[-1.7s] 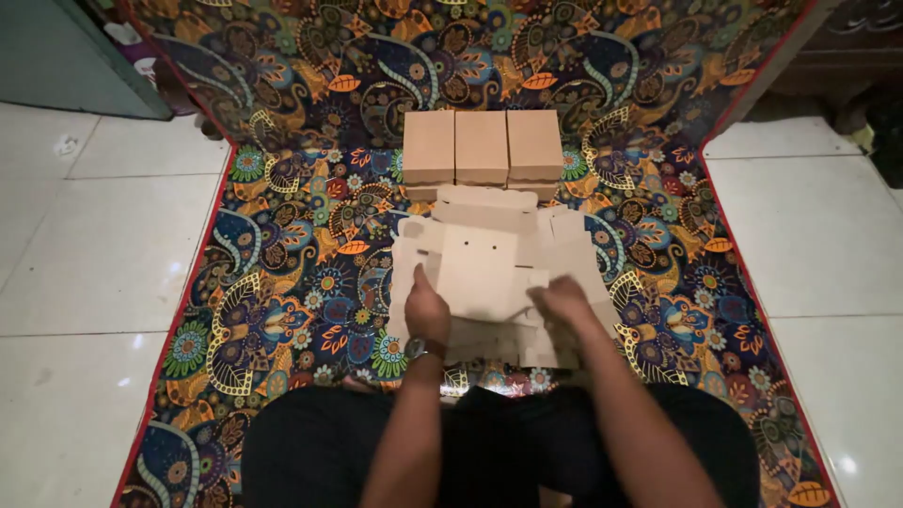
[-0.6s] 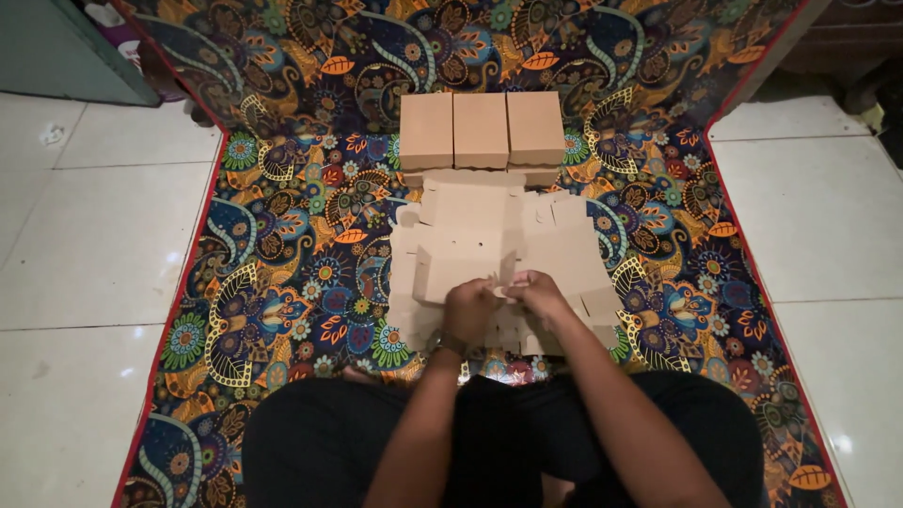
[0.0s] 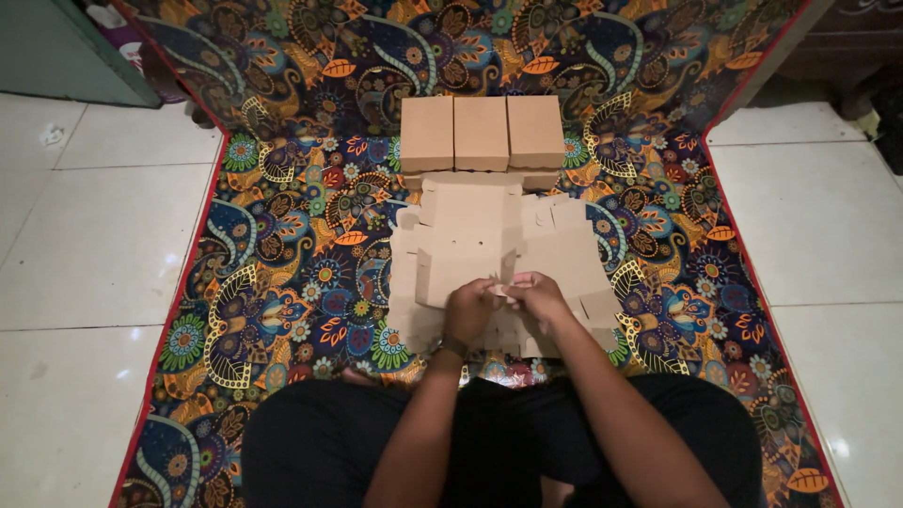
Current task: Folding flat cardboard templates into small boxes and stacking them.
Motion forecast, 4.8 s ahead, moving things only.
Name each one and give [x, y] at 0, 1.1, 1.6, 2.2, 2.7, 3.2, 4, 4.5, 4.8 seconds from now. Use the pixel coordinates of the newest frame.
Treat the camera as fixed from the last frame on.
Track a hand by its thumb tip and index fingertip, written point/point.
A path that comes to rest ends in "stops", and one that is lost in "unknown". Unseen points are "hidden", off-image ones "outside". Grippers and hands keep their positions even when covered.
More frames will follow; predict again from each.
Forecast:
small brown cardboard box folded from a template: [467, 244] [470, 242] [463, 238] [464, 244] [485, 236] [557, 252] [526, 263] stops
left hand: [490, 294]/[497, 283] [500, 285]/[505, 282] [501, 281]/[491, 269] [433, 268]/[419, 267] [462, 268]/[454, 240] [526, 302]/[525, 268] [487, 284]/[488, 301] stops

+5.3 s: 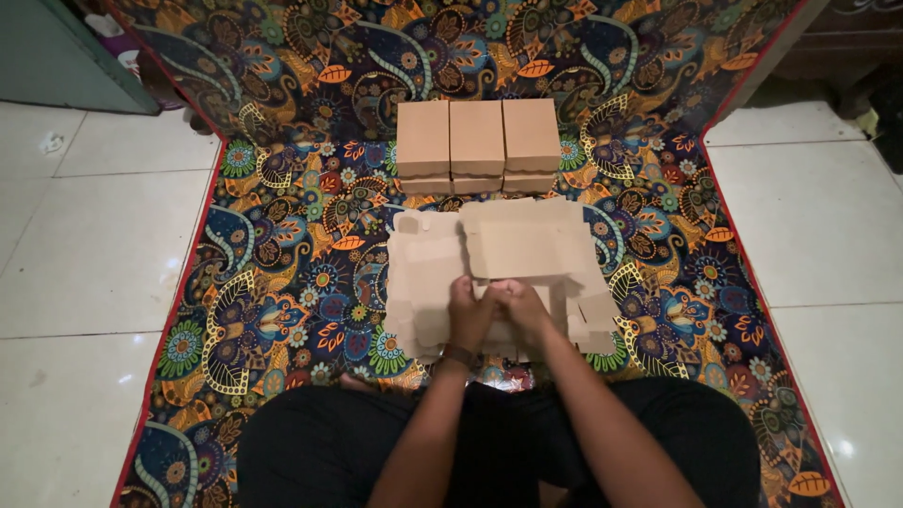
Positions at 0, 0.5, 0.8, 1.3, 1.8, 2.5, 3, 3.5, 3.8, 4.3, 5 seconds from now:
small brown cardboard box folded from a template: [516, 272] [510, 269] [466, 260] [451, 262] [423, 274] [435, 263] [453, 269] [451, 271] [449, 272] [456, 275] [464, 263]
left hand: [495, 286]/[477, 281] [474, 289]/[478, 287] [434, 280]/[433, 268] [467, 261]/[458, 271] [444, 271]/[434, 253] [479, 275]/[477, 257] [484, 289]/[476, 257] [479, 291]/[469, 262] [484, 289]/[474, 262] [497, 298]/[493, 281] [430, 254]/[416, 235]
right hand: [486, 291]/[483, 292] [484, 291]/[487, 292] [510, 273]/[525, 265] [490, 283]/[491, 282] [467, 290]/[468, 302] [494, 285]/[497, 278] [499, 287]/[506, 275] [498, 287]/[506, 275] [493, 288]/[501, 280] [485, 297]/[488, 299] [509, 265]/[525, 262]

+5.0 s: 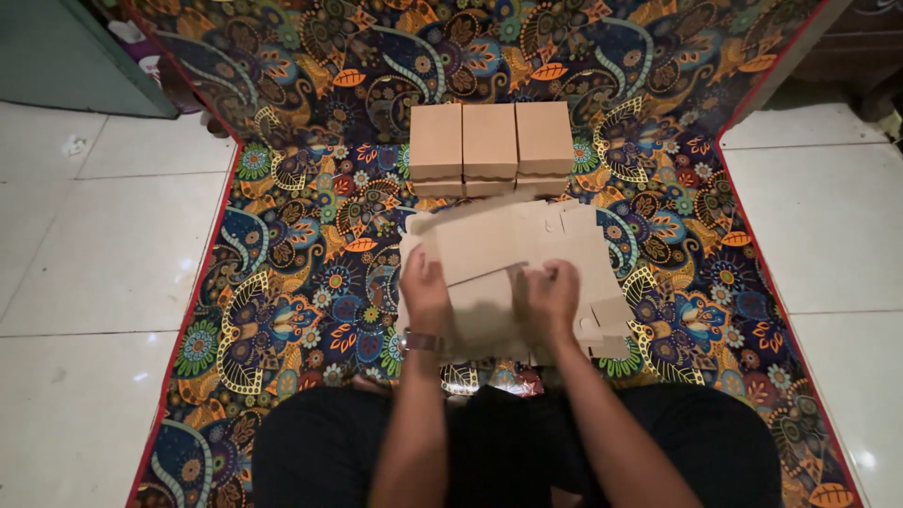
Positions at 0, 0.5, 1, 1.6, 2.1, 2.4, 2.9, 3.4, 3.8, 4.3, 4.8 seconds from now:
small brown cardboard box folded from a template: [478, 268] [514, 288] [509, 278] [519, 276] [536, 278] [549, 284] [551, 286] [495, 283] [477, 293] [477, 278] [476, 273]
left hand: [444, 259]/[431, 240] [503, 264]/[509, 262] [497, 260]/[498, 262] [506, 265]/[509, 266] [508, 262]/[514, 260] [522, 269]/[514, 257] [525, 266]/[520, 245] [432, 248]/[430, 235] [476, 251]/[474, 266] [486, 261]/[474, 258] [501, 273]/[501, 260]
right hand: [523, 271]/[540, 269] [547, 257]/[543, 256] [506, 269]/[510, 265] [513, 269]/[517, 265] [515, 270]/[515, 266] [515, 272]/[519, 264] [526, 263]/[524, 267] [544, 256]/[564, 248] [515, 276]/[513, 260] [515, 268]/[513, 265] [518, 268]/[519, 266]

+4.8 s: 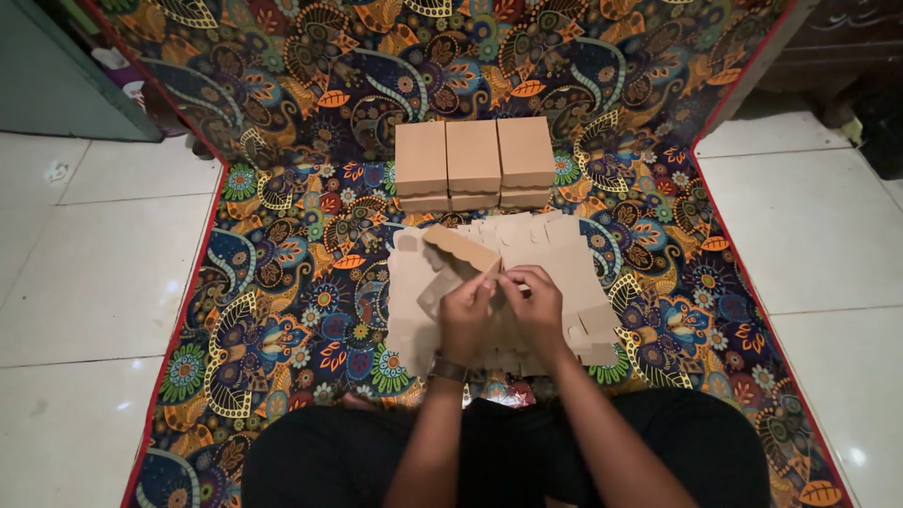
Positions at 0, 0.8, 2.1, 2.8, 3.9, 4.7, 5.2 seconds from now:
small brown cardboard box folded from a template: [461, 286] [462, 286] [459, 315] [475, 298] [482, 281] [480, 296] [469, 282]
left hand: [486, 286]/[485, 273] [490, 290]/[488, 275] [483, 278]/[482, 276] [494, 277]/[491, 272] [441, 281]/[451, 275] [434, 298]/[460, 281] [435, 278]/[438, 266]
right hand: [502, 280]/[503, 278] [500, 284]/[500, 277] [490, 302]/[492, 277] [523, 272]/[529, 244] [531, 295]/[515, 269] [525, 327]/[500, 298] [497, 302]/[492, 276]

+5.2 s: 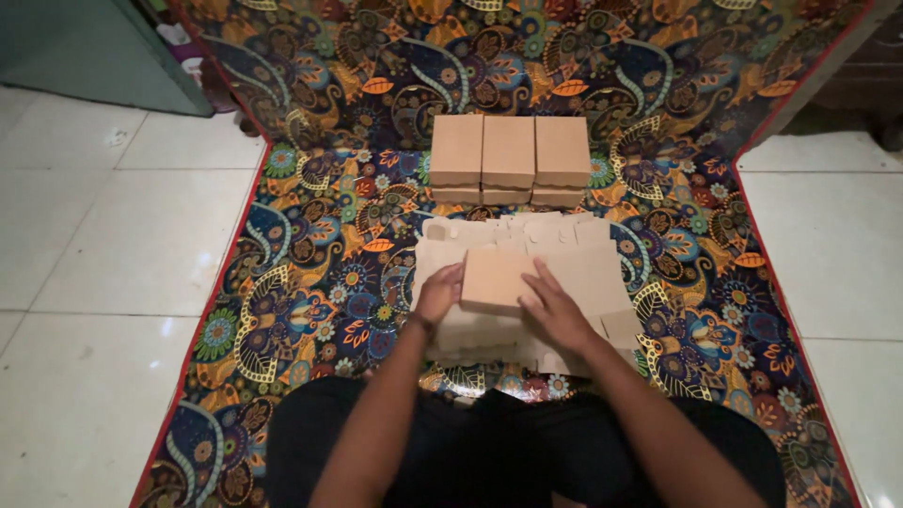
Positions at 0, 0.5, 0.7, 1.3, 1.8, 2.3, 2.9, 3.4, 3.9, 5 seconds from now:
small brown cardboard box folded from a template: [497, 279] [355, 249] [320, 327] [320, 319] stops
flat die-cut cardboard template: [526, 294] [526, 294] [526, 294] [526, 294] [526, 294] [531, 297] [531, 295] [544, 279] [538, 290] [527, 314]
left hand: [461, 273]/[465, 261] [347, 261]/[326, 250] [307, 326]/[286, 321] [314, 286]/[295, 280] [456, 296]/[432, 301] [467, 319]/[445, 319] [467, 321]/[442, 313] [443, 283]/[440, 284] [425, 301]/[417, 311] [430, 312]/[423, 312]
right hand: [522, 302]/[519, 276] [535, 289]/[531, 264] [529, 291]/[532, 265] [637, 308]/[651, 299] [662, 270]/[681, 245] [616, 288]/[631, 272] [619, 285]/[615, 286] [636, 289]/[646, 275] [662, 291]/[641, 291] [639, 308]/[638, 314]

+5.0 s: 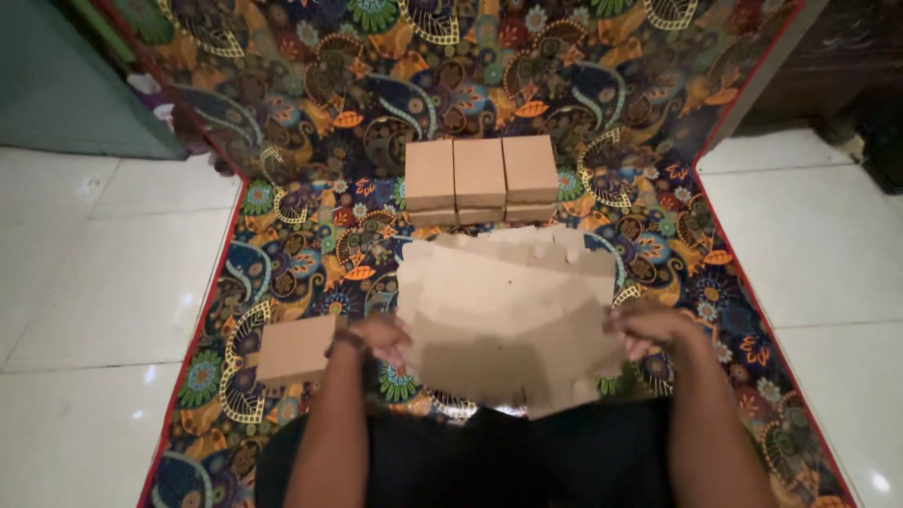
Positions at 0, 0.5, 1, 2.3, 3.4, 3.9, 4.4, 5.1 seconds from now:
flat die-cut cardboard template: [508, 319] [497, 231] [482, 262] [478, 264] [493, 310] [490, 314] [487, 341] [502, 341]
left hand: [413, 326]/[406, 327] [339, 243]/[362, 228] [457, 327]/[437, 300] [488, 342]/[478, 315] [468, 322]/[466, 323] [474, 329]/[451, 294] [472, 317]/[462, 322] [460, 303]/[456, 305]
right hand: [613, 304]/[614, 310] [599, 296]/[598, 279] [525, 314]/[538, 321] [498, 320]/[501, 308] [510, 319]/[510, 321] [514, 325]/[534, 290] [503, 342]/[510, 312] [527, 307]/[529, 320]

